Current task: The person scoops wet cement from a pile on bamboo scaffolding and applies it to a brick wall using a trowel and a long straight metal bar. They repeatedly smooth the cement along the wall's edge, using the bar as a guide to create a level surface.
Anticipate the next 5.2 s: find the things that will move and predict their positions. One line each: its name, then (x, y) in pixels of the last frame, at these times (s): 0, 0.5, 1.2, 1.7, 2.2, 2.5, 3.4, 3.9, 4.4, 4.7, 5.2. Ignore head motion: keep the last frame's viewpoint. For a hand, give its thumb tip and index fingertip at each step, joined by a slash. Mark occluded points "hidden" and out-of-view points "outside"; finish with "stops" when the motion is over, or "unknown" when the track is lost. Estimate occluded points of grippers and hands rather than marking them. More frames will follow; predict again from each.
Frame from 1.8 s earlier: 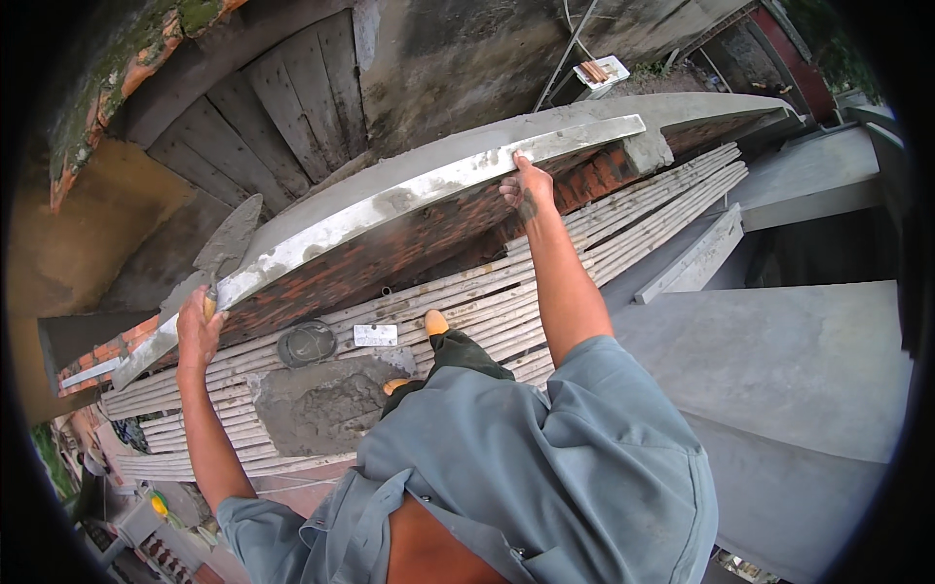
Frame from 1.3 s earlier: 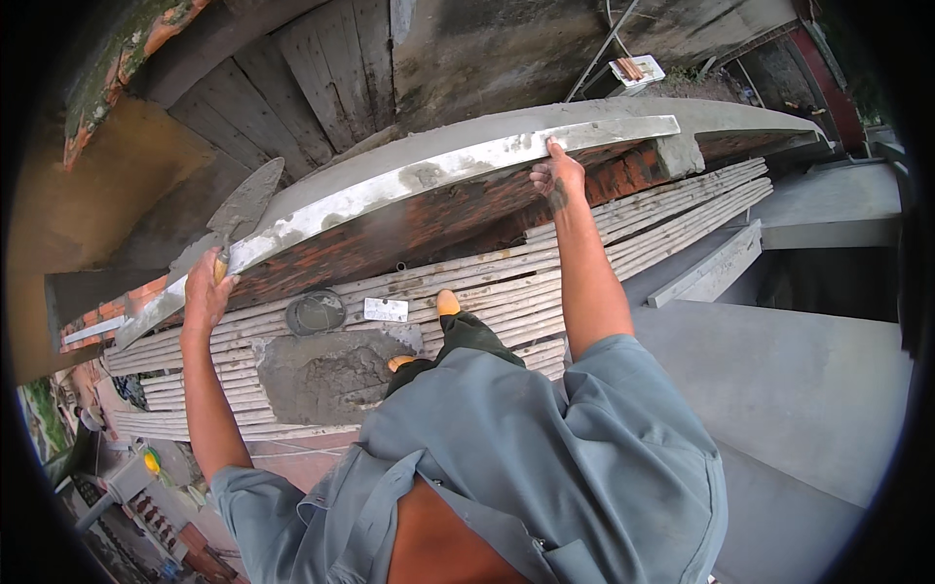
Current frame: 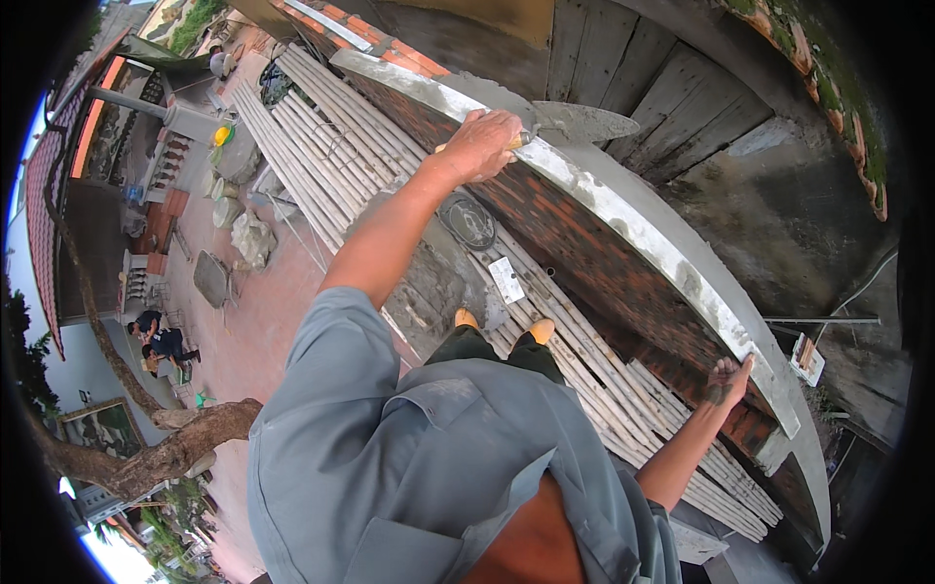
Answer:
pointed trowel with wooden handle: (548, 126) (542, 117) (530, 113) (542, 122) (544, 122) (511, 74) (468, 31) (466, 40) (451, 40) (345, 38) (304, 102)
long straight metal bar: (614, 209) (643, 239) (665, 267) (630, 230) (626, 224) (619, 223) (609, 220) (610, 222) (616, 226) (619, 226) (663, 265)
left hand: (507, 155)/(518, 125) (497, 150)/(512, 116) (485, 146)/(504, 112) (497, 151)/(511, 117) (501, 153)/(512, 120) (481, 122)/(476, 91) (484, 43)/(470, 36) (477, 50)/(467, 42) (470, 43)/(460, 38) (383, 46)/(376, 44) (336, 95)/(341, 100)
right hand: (755, 353)/(738, 359) (739, 363)/(743, 365) (703, 331)/(735, 318) (709, 338)/(739, 318) (713, 337)/(741, 319) (712, 336)/(740, 318) (710, 338)/(739, 319) (711, 339)/(739, 318) (708, 337)/(738, 318) (707, 336)/(738, 318) (701, 334)/(733, 320)

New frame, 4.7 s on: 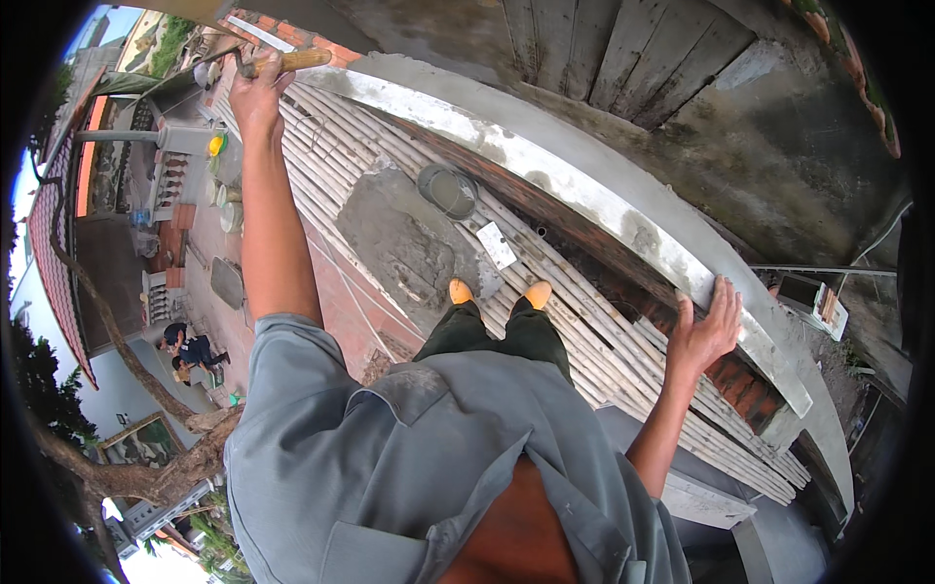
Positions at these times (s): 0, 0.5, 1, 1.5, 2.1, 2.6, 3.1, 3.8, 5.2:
pointed trowel with wooden handle: (241, 61) (243, 118) (255, 90) (239, 174) (258, 148) (265, 143) (272, 139) (248, 217) (385, 309)
long straight metal bar: (562, 178) (618, 219) (623, 223) (569, 185) (629, 228) (642, 239) (639, 233) (590, 195) (447, 133)
left hand: (276, 57)/(273, 55) (269, 103)/(279, 105) (284, 84)/(293, 83) (265, 151)/(268, 149) (275, 131)/(286, 125) (282, 129)/(291, 125) (285, 125)/(296, 120) (265, 201)/(278, 198) (403, 308)/(401, 311)
right hand: (686, 299)/(722, 276) (675, 297)/(716, 279) (673, 296)/(715, 278) (682, 297)/(720, 275) (673, 297)/(716, 280) (671, 297)/(715, 279) (672, 293)/(716, 278) (684, 294)/(723, 278) (485, 290)/(494, 289)

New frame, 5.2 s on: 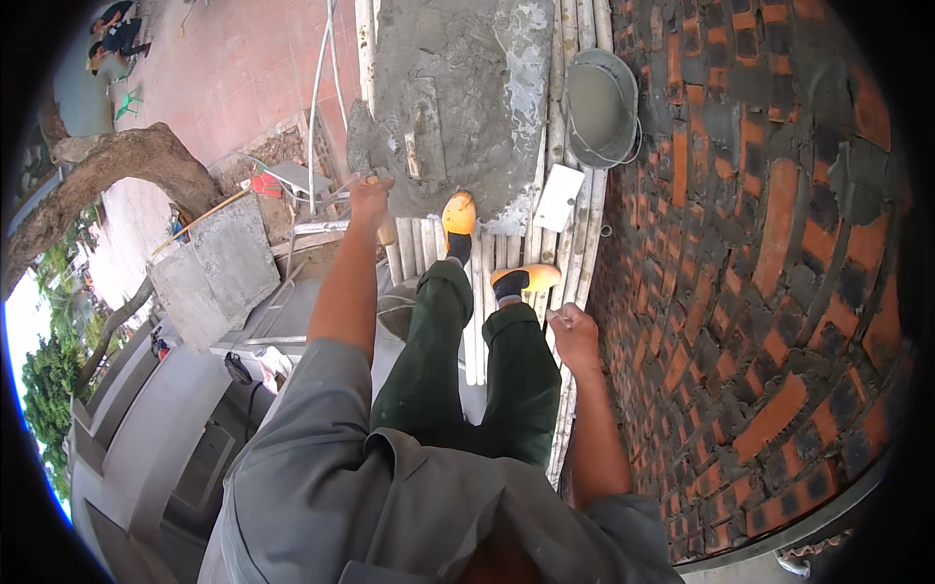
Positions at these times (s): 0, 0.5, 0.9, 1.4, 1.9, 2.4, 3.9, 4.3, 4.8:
pointed trowel with wooden handle: (364, 158) (393, 135) (399, 138) (455, 159) (376, 186) (396, 157) (386, 162) (642, 499) hidden
rectangular plastering float: (419, 134) (419, 134) (419, 134) (471, 172) (520, 189) (522, 188) (556, 274) (613, 344) (654, 460)
left hand: (391, 180)/(384, 179) (410, 144)/(403, 143) (425, 142)/(418, 142) (445, 198)/(430, 201) (387, 199)/(380, 215) (419, 174)/(408, 181) (338, 224)/(311, 246) (515, 556)/(526, 583) unknown
right hand: (550, 314)/(558, 321) (513, 225)/(515, 227) (458, 154)/(464, 166) (477, 173)/(484, 180) (529, 201)/(535, 209) (541, 194)/(538, 205) (533, 310)/(534, 266) (641, 356)/(640, 325) (667, 466)/(679, 451)

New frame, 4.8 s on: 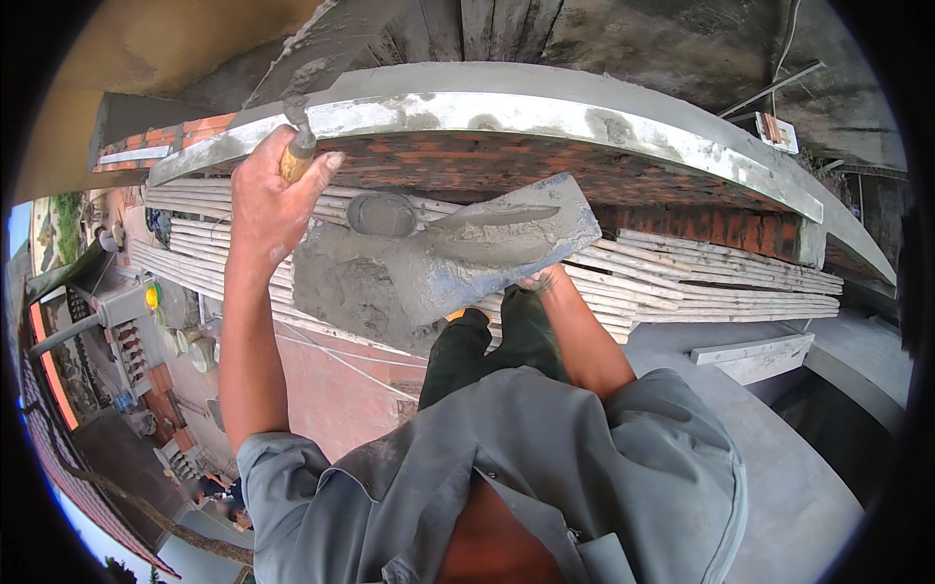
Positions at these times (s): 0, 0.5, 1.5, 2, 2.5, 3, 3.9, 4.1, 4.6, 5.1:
pointed trowel with wooden handle: (299, 114) (455, 36) (454, 36) (441, 44) (441, 41) (445, 40) (447, 40) (452, 41) (454, 39) (413, 53)
long straight metal bar: (504, 114) (541, 117) (547, 118) (549, 122) (539, 120) (537, 119) (543, 122) (546, 123) (536, 117) (549, 104)
rectangular plastering float: (494, 245) (545, 186) (586, 224) (655, 198) (687, 199) (708, 235) (801, 238) (757, 236) (610, 185) (496, 203)
left hand: (337, 161)/(308, 156) (435, 112)/(417, 87) (432, 109)/(413, 88) (419, 110)/(412, 96) (422, 108)/(411, 94) (422, 107)/(413, 91) (423, 110)/(409, 93) (430, 107)/(415, 88) (437, 102)/(416, 83) (389, 114)/(366, 104)
right hand: (521, 225)/(503, 217) (538, 206)/(540, 185) (630, 213)/(615, 198) (665, 221)/(659, 190) (696, 224)/(694, 184) (717, 247)/(712, 221) (802, 261)/(801, 242) (752, 250)/(754, 240) (598, 194)/(602, 182) (485, 235)/(479, 217)

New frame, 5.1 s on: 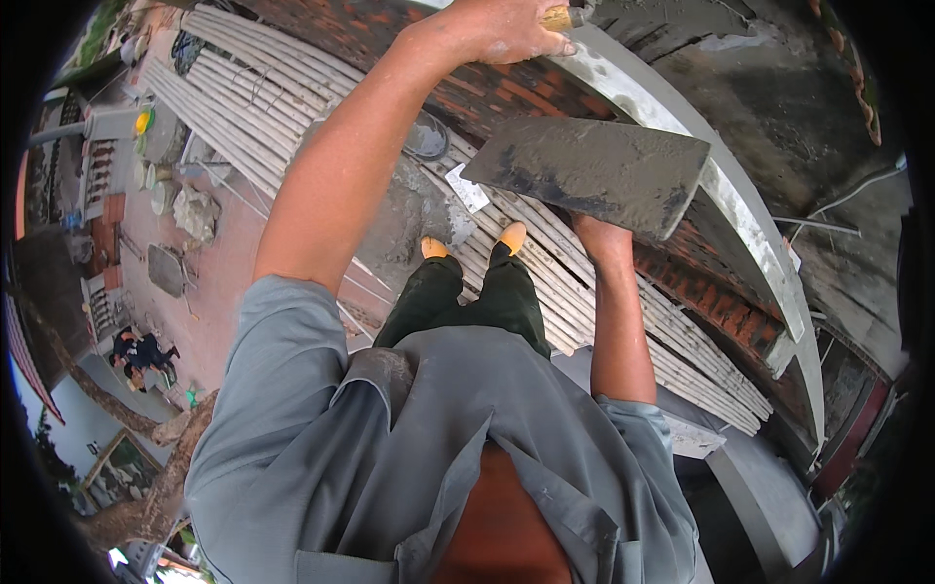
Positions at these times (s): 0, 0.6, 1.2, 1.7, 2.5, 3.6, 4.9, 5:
pointed trowel with wooden handle: (614, 18) (346, 243) (413, 296) (397, 244) (329, 239) outside outside outside
long straight metal bar: (665, 124) outside outside outside outside (602, 86) (609, 86) (609, 89)
rectangular plastering float: (587, 172) (432, 195) (519, 211) (527, 222) (440, 208) (515, 141) (554, 107) (552, 114)
left hand: (561, 46)/(539, 24) (357, 261)/(349, 263) (417, 301)/(430, 313) (401, 245)/(416, 250) (330, 265)/(338, 282) outside (444, 8)/outside (446, 6)/outside
right hand: (566, 192)/(569, 175) (439, 213)/(436, 199) (525, 226)/(522, 214) (535, 232)/(527, 217) (444, 201)/(433, 200) (529, 139)/(523, 132) (541, 129)/(548, 107) (546, 134)/(555, 113)

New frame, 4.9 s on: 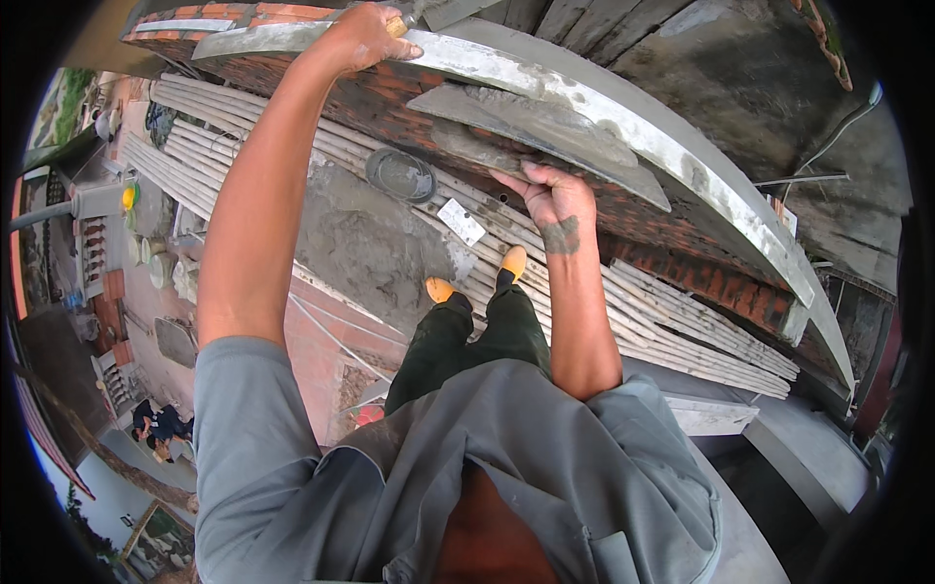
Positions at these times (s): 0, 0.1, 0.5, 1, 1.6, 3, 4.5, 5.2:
pointed trowel with wooden handle: (435, 12) (436, 15) (454, 5) (451, 6) outside (408, 203) (371, 103) (404, 96)
long straight metal bar: (584, 102) (585, 105) (573, 96) (572, 96) (581, 97) (435, 104) stops
rectangular plastering float: (538, 140) (537, 147) (462, 165) (443, 99) (472, 124) (461, 164) (540, 223) (543, 235)
left hand: (409, 55)/(386, 19) (411, 53)/(389, 18) (421, 55)/(398, 36) (422, 54)/(398, 35) (421, 48)/(404, 33) (410, 223)/(447, 246) (387, 116)/(408, 123) (417, 113)/(429, 123)
right hand: (529, 166)/(532, 141) (535, 170)/(539, 145) (460, 171)/(463, 157) (423, 125)/(429, 107) (447, 149)/(469, 115) (500, 176)/(494, 166) (563, 236)/(552, 224) (565, 240)/(554, 230)

